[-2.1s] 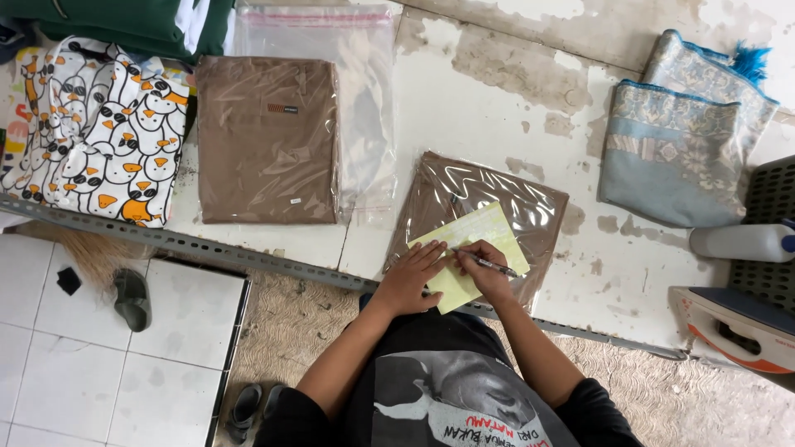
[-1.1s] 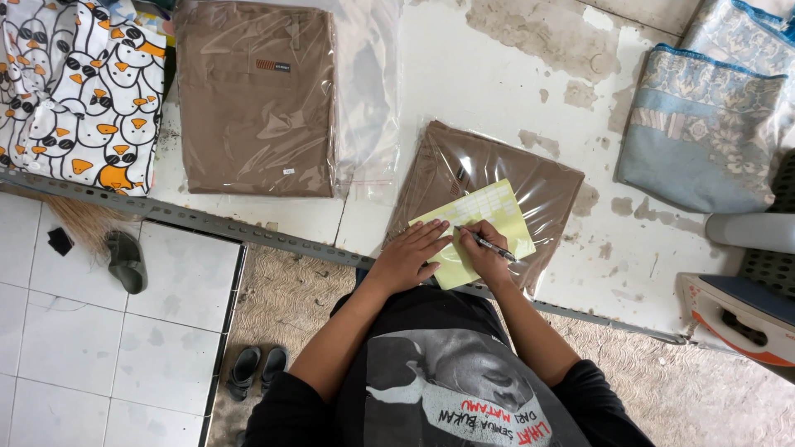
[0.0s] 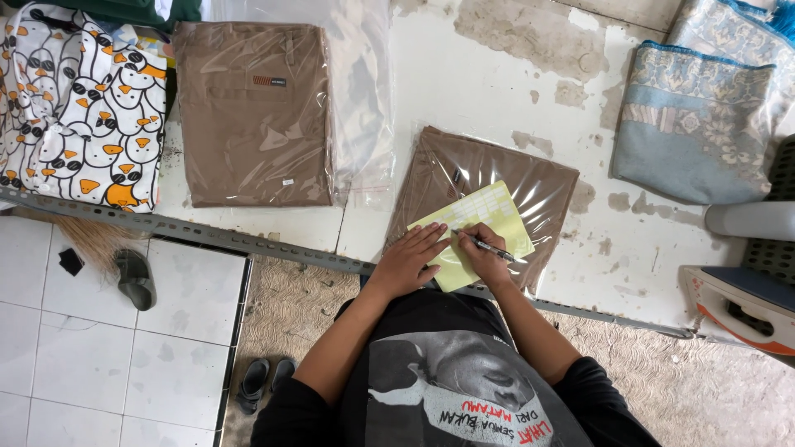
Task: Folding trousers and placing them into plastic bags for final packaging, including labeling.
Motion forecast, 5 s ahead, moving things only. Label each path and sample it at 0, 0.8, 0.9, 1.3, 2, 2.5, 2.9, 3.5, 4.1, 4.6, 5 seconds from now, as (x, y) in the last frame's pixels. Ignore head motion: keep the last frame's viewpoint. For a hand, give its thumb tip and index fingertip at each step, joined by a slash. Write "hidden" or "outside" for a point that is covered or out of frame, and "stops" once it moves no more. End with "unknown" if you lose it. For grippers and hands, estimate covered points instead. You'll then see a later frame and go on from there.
right hand: (460, 233)/(462, 233) (465, 231)/(465, 235) (465, 231)/(465, 234) (461, 232)/(461, 234) (461, 234)/(463, 235) (462, 233)/(464, 236) (464, 230)/(464, 235) (463, 231)/(464, 234) (466, 230)/(466, 234) (468, 231)/(468, 235) (481, 233)/(495, 222)

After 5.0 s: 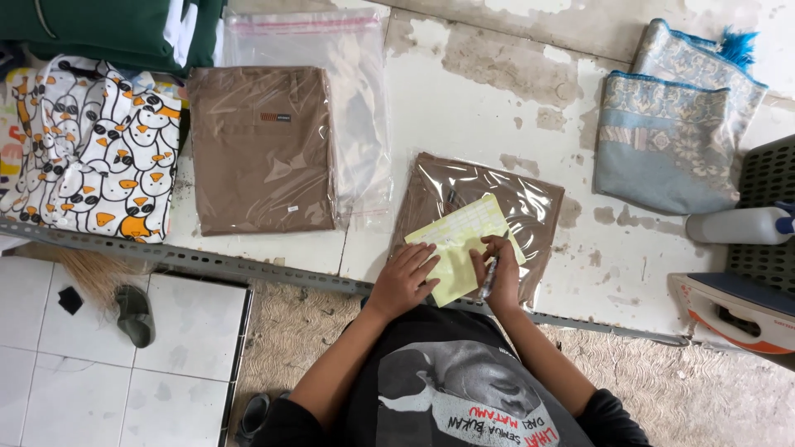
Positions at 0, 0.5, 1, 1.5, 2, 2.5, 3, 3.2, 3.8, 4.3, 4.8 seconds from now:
black pen: (487, 278) (361, 228) (285, 194) stops
yellow label sheet: (462, 246) (465, 245) (466, 244) (425, 258) (389, 266) (381, 267) (388, 266) (396, 267) (393, 254) (373, 262) (372, 260)
left hand: (443, 281)/(442, 257) (365, 256)/(362, 249) (289, 215)/(271, 206) (410, 252)/(396, 249) (384, 263)/(381, 250) (377, 267)/(376, 257) (387, 270)/(386, 261) (392, 269)/(390, 260) (375, 255)/(364, 249) (353, 271)/(338, 270) (353, 269)/(338, 269)
right hand: (475, 249)/(487, 239) (443, 259)/(446, 228) (444, 243)/(457, 232) (413, 261)/(427, 246) (396, 260)/(401, 256) (391, 260)/(393, 257) (400, 264)/(401, 263) (412, 262)/(411, 260) (539, 226)/(539, 224) (532, 247)/(526, 237) (544, 221)/(562, 217)

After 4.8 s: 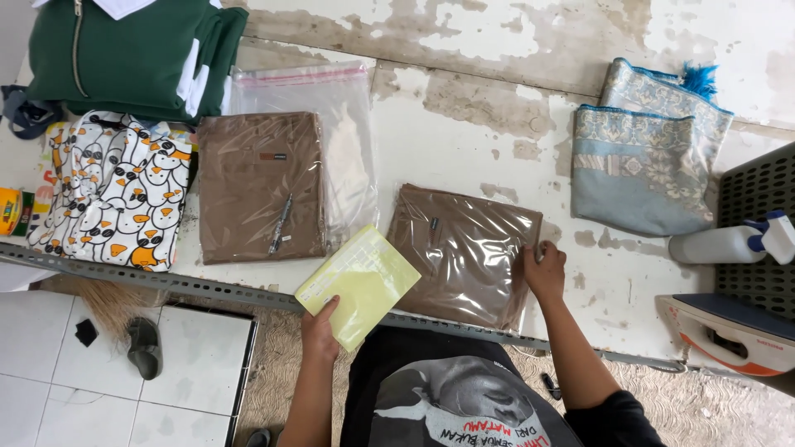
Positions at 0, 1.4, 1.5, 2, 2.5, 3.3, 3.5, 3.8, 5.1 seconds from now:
black pen: (281, 223) (289, 256) (292, 253) (311, 268) (335, 259) (375, 244) (385, 240) (379, 259) (386, 258)
yellow label sheet: (358, 286) (342, 295) (342, 295) (360, 297) (368, 312) (411, 270) (455, 234) stops
bagged brown trousers: (462, 257) (349, 188) (311, 185) (245, 175) (260, 191) stops
left hand: (341, 295)/(329, 296) (306, 285)/(301, 296) (306, 285)/(301, 291) (328, 297)/(319, 291) (347, 309)/(339, 304) (390, 271)/(386, 268) (389, 261)/(383, 259) (382, 281)/(383, 270) (186, 196)/(180, 200)
right hand: (524, 246)/(544, 242) (374, 207)/(382, 205) (335, 189)/(343, 183) (246, 232)/(238, 190) (307, 271)/(266, 251) (443, 296)/(448, 270) (466, 291)/(476, 266) (484, 274)/(494, 250) (316, 210)/(320, 201)

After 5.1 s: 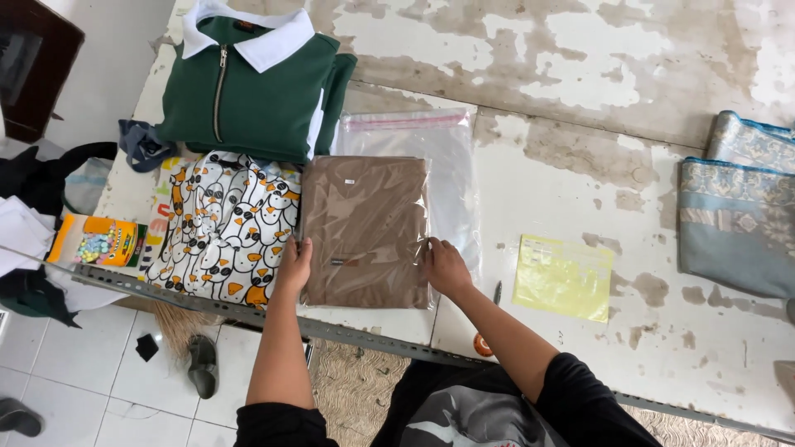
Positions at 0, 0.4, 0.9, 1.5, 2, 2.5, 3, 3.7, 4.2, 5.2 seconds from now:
black pen: (497, 296) (497, 296) (497, 296) (497, 296) (497, 296) (497, 296) (502, 309) (459, 310) (442, 329) (328, 279)
yellow label sheet: (563, 278) (563, 278) (563, 278) (563, 278) (563, 278) (563, 278) (596, 293) (586, 314) (485, 297) (339, 260)
bagged brown trousers: (366, 231) (366, 231) (468, 224) (555, 147) (567, 139) stops
left hand: (308, 238)/(292, 239) (314, 224)/(301, 236) (415, 230)/(417, 227) (509, 159)/(493, 164) (531, 159)/(496, 153) (526, 204)/(508, 154) (495, 323)/(491, 301) (448, 311)/(436, 294) (435, 319)/(444, 317) (334, 277)/(323, 276)
right hand: (429, 255)/(429, 245) (425, 229)/(427, 243) (538, 226)/(535, 237) (614, 174)/(628, 165) (587, 225)/(622, 182) (598, 235)/(642, 202) (631, 324)/(631, 299) (612, 346)/(618, 335) (528, 319)/(530, 302) (544, 358)/(550, 324)

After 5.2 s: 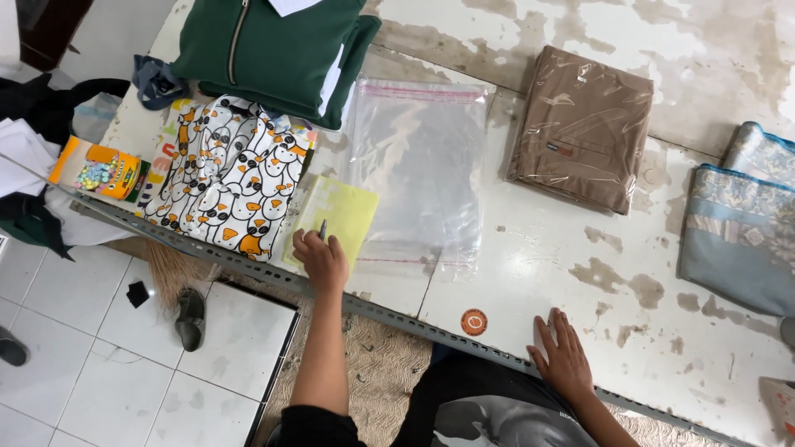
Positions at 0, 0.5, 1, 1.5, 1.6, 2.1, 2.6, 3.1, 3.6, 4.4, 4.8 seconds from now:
brown trousers with hang tag: hidden hidden outside outside outside outside outside (780, 363) (594, 337) (552, 312) (552, 308)
left hand: (329, 239)/(318, 238) (330, 227)/(301, 214) (561, 308)/(565, 299) outside outside outside outside outside (652, 356)/(634, 288) (581, 377)/(563, 285) (503, 284)/(493, 267)
right hand: (527, 347)/(538, 315) (529, 346)/(539, 314) (583, 349)/(573, 338) outside outside outside outside outside (600, 348)/(590, 345) (605, 324)/(577, 294) (640, 317)/(603, 305)

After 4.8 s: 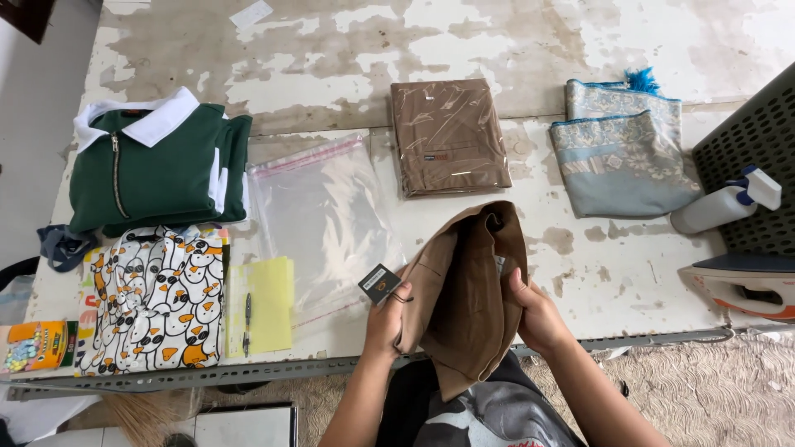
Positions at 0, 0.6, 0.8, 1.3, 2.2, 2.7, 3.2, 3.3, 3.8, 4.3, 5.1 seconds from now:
brown trousers with hang tag: (466, 292) (486, 275) (481, 274) (458, 280) (443, 289) (444, 285) (442, 274) (442, 272) (443, 276) (463, 281) (467, 292)
left hand: (408, 289)/(401, 279) (366, 284)/(368, 271) (370, 278)/(373, 262) (356, 286)/(356, 271) (299, 342)/(319, 332) (335, 310)/(331, 306) (320, 321)/(321, 319) (310, 325)/(311, 320) (360, 246)/(334, 227) (391, 245)/(383, 251) (378, 258)/(382, 266)
right hand: (514, 267)/(492, 270) (545, 212)/(531, 206) (532, 212)/(526, 215) (559, 218)/(534, 212) (510, 264)/(516, 250) (372, 370)/(356, 317) (468, 219)/(462, 227) (470, 210)/(466, 218) (454, 225)/(447, 236) (487, 245)/(477, 248) (492, 268)/(483, 273)

